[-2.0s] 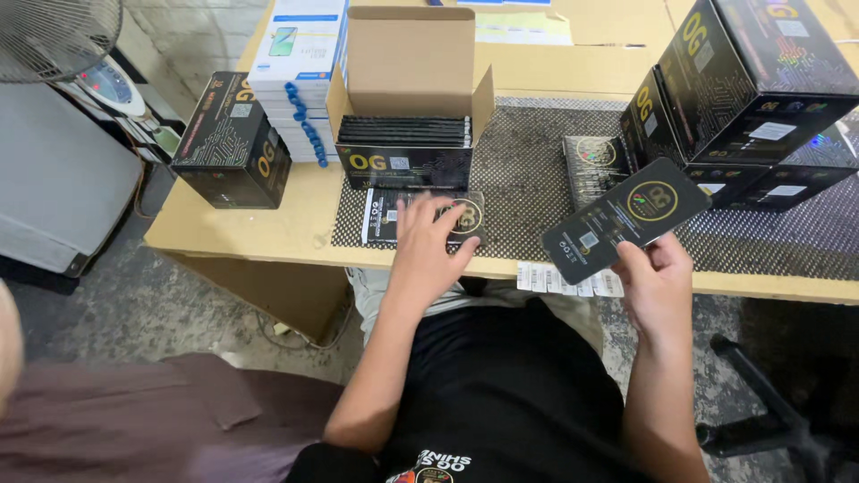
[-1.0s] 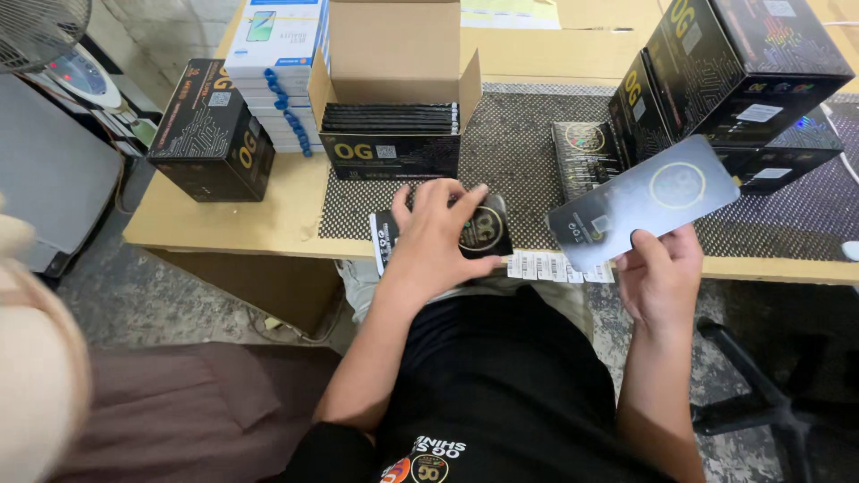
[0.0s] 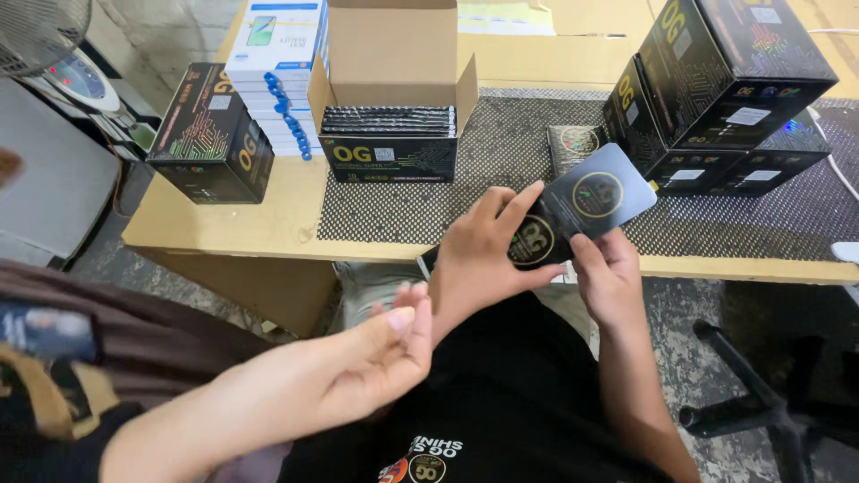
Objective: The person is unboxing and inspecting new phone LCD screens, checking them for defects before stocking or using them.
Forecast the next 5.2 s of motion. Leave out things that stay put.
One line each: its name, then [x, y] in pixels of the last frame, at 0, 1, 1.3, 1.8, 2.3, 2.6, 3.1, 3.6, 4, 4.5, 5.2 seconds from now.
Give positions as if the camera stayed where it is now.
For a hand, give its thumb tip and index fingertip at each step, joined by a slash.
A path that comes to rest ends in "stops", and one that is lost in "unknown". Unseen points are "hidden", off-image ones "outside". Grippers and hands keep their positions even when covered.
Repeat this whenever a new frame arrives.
black OG screen sleeve: [510, 248] [594, 156] [587, 169] [589, 169] [592, 167] [592, 172] [596, 172] [586, 169] [584, 168] [586, 166] [593, 159]
left hand: [555, 274]/[539, 185] [571, 158]/[556, 97] [570, 168]/[547, 119] [568, 169]/[547, 131] [567, 170]/[560, 142] [569, 172]/[561, 150] [572, 172]/[563, 155] [565, 171]/[555, 154] [569, 177]/[562, 155] [550, 205]/[560, 199] [573, 187]/[560, 155]
right hand: [574, 228]/[569, 203] [615, 178]/[632, 141] [610, 200]/[605, 233] [632, 213]/[652, 243] [621, 304]/[620, 301] [468, 450]/[516, 415] [376, 450]/[332, 452] [576, 205]/[585, 182] [583, 215]/[592, 187] [590, 217]/[597, 187] [595, 206]/[613, 195]

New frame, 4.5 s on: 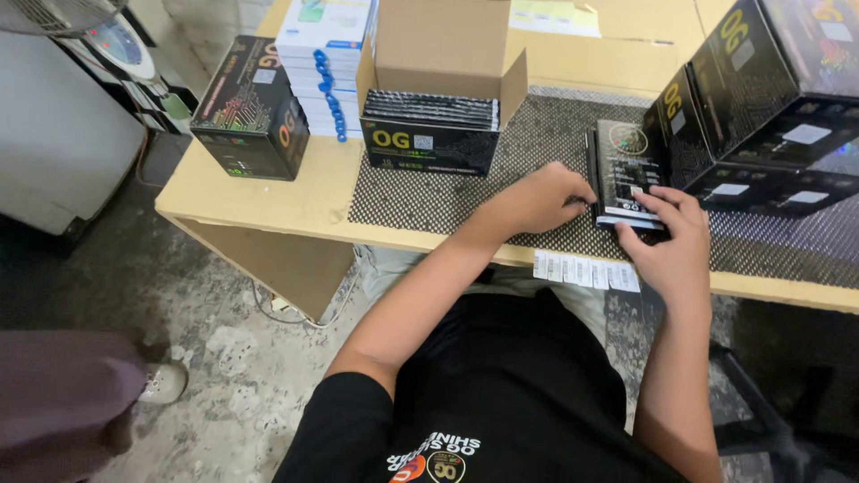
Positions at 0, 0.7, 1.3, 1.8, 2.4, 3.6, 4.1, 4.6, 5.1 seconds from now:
black OG screen sleeve: [628, 172] [640, 165] [675, 129] [644, 188] [610, 198] [629, 161] [616, 153] stops
left hand: [583, 209]/[594, 204] [611, 193]/[599, 159] [645, 214]/[639, 105] [589, 251]/[640, 170] [537, 214]/[620, 238] [612, 182]/[592, 134] [589, 207]/[587, 179] [451, 170]/[449, 157] [444, 172]/[433, 152]
right hand: [623, 224]/[634, 194] [631, 214]/[652, 204] [715, 210]/[772, 148] [732, 222]/[692, 196] [856, 78]/outside [614, 220]/[629, 186] [661, 195]/[667, 166] [429, 79]/[422, 78] [438, 89]/[431, 95]

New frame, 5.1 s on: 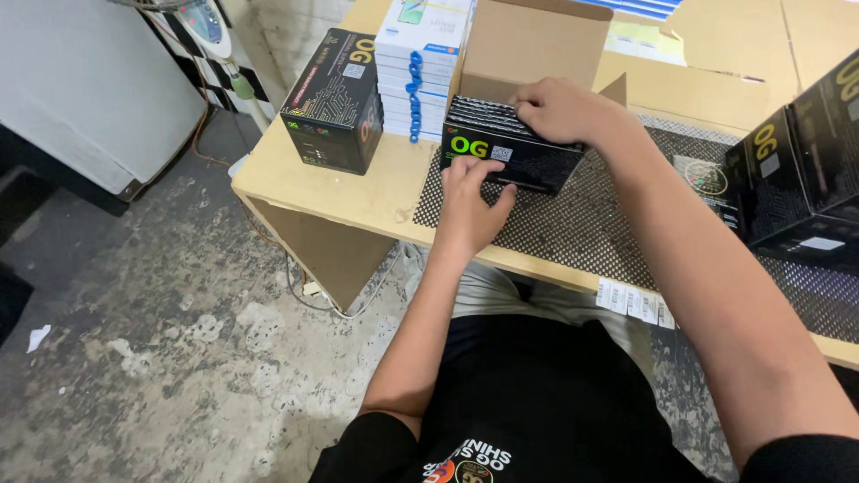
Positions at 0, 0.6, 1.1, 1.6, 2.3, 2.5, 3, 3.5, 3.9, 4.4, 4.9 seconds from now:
black OG screen sleeve: hidden [579, 37] [682, 177] [747, 239] [766, 260] [723, 229] [614, 225] [576, 230] stops
phone LCD screen with printed film: hidden hidden hidden hidden hidden [829, 268] outside [709, 269] [661, 244] [654, 238] [626, 211]
left hand: [512, 188]/[504, 167] [514, 183]/[511, 167] [633, 217]/[648, 168] [683, 259]/[725, 187] [677, 274]/[769, 205] [656, 254]/[719, 169] [600, 264]/[581, 217] [617, 313]/[629, 310] [606, 321]/[613, 313] [612, 321]/[616, 317] [589, 304]/[586, 290]
right hand: [519, 105]/[508, 109] [621, 4]/[652, 9] [696, 188]/[697, 167] [762, 281]/[846, 184] [797, 282]/[794, 247] outside outside [816, 239]/[785, 253] [747, 179]/[749, 169] [665, 256]/[672, 254] [612, 334]/[623, 337]

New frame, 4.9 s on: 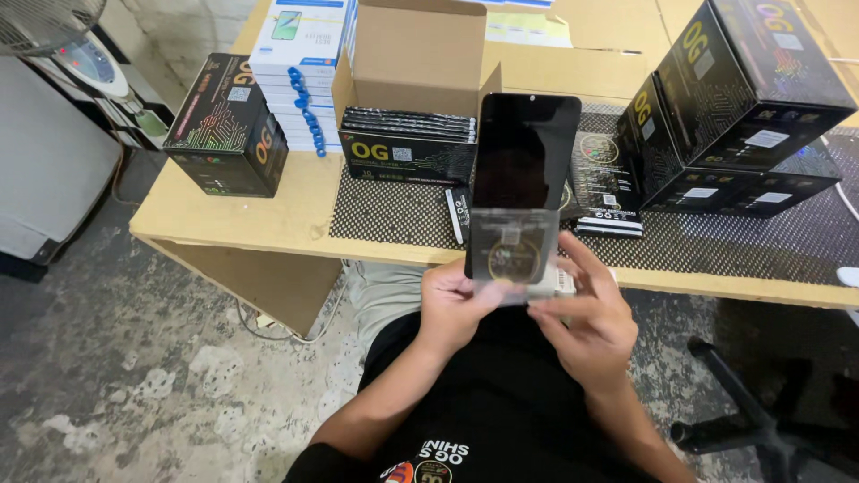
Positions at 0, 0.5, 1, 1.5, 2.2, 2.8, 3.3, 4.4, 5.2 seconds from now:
phone LCD screen with printed film: [521, 188] [533, 190] [564, 145] [585, 147] [611, 198] [638, 218] [644, 229] [606, 234] [595, 210]
left hand: [508, 282]/[503, 269] [500, 285]/[501, 281] [483, 216]/[495, 200] [491, 196]/[496, 185] [501, 215]/[512, 175] [494, 256]/[494, 180] [497, 267]/[492, 184] [457, 245]/[464, 184] [473, 239]/[472, 177]
right hand: [526, 307]/[534, 308] [677, 292]/[678, 287] [701, 179]/[704, 175] [695, 222]/[698, 217] [707, 278]/[714, 289] [723, 314]/[731, 330] [756, 341]/[750, 340] [711, 349]/[712, 363] [742, 261]/[747, 252]

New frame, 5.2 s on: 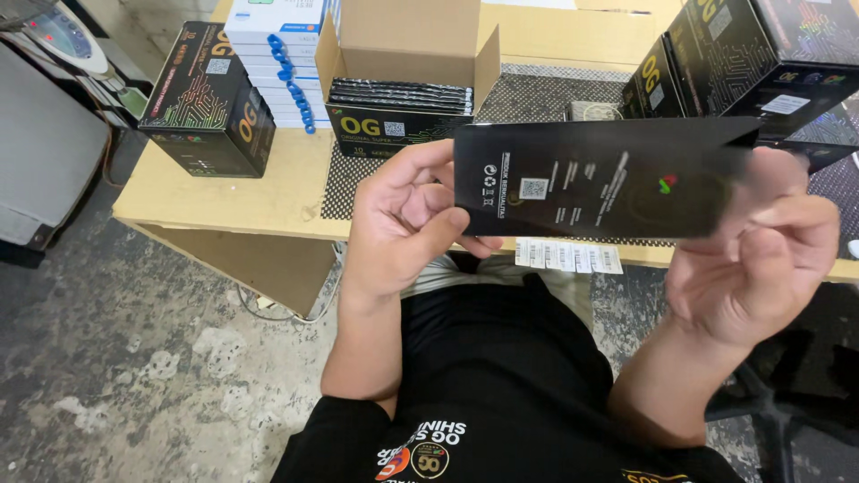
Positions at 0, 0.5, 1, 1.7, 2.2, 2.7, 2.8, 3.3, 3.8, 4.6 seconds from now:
phone LCD screen with printed film: [601, 178] [610, 218] [630, 220] [645, 222] [646, 223] [661, 199] [659, 194] [648, 194] [629, 187] [622, 310]
left hand: [469, 212]/[467, 145] [459, 226]/[474, 158] [498, 218]/[505, 174] [510, 203]/[512, 203] [511, 213]/[510, 216] [520, 179]/[511, 192] [516, 168]/[505, 180] [492, 137]/[501, 147] [480, 162]/[486, 166] [489, 244]/[484, 241]
right hand: [758, 231]/[763, 222] [736, 291]/[751, 267] [772, 262]/[759, 249] [822, 250]/[796, 241] [835, 221]/[799, 229] outside/[831, 124] [857, 232]/[815, 123] [846, 269]/[820, 226] [839, 208]/[810, 195] [790, 376]/[837, 370]

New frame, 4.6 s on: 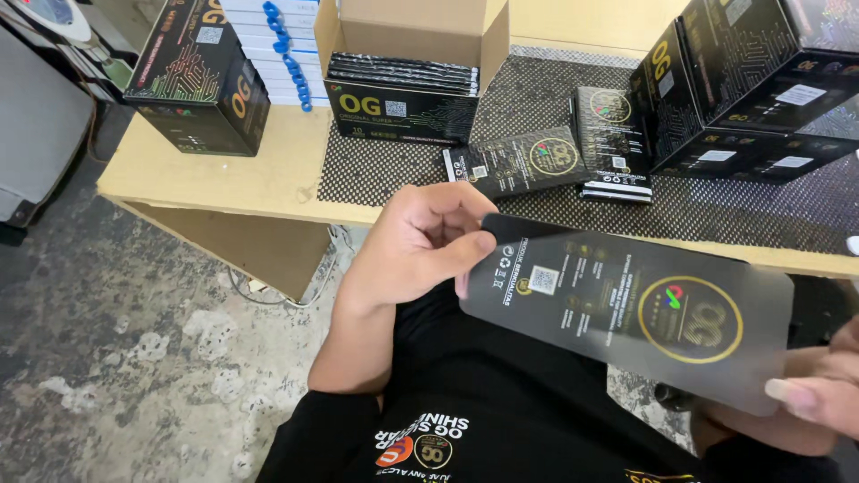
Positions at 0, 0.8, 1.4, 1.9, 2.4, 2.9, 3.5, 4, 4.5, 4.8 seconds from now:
phone LCD screen with printed film: [624, 306] [628, 131] [645, 152] [599, 97] [592, 90] [590, 84] [626, 116] [587, 145] [510, 133] [500, 135]
left hand: [497, 236]/[491, 233] [538, 203]/[532, 192] [551, 230]/[540, 214] [521, 197]/[510, 182] [535, 201]/[527, 196] [538, 198]/[529, 201] [553, 223]/[543, 218] [562, 229]/[543, 150] [506, 222]/[523, 147] [509, 258]/[532, 142]
right hand: [783, 373]/[830, 368] [708, 336]/[734, 261] [740, 246]/[757, 136] [615, 218]/[601, 175] [564, 196]/[586, 164] [553, 218]/[581, 168] [608, 184]/[616, 158] [557, 210]/[574, 184] [574, 259]/[572, 195] [557, 252]/[535, 269]

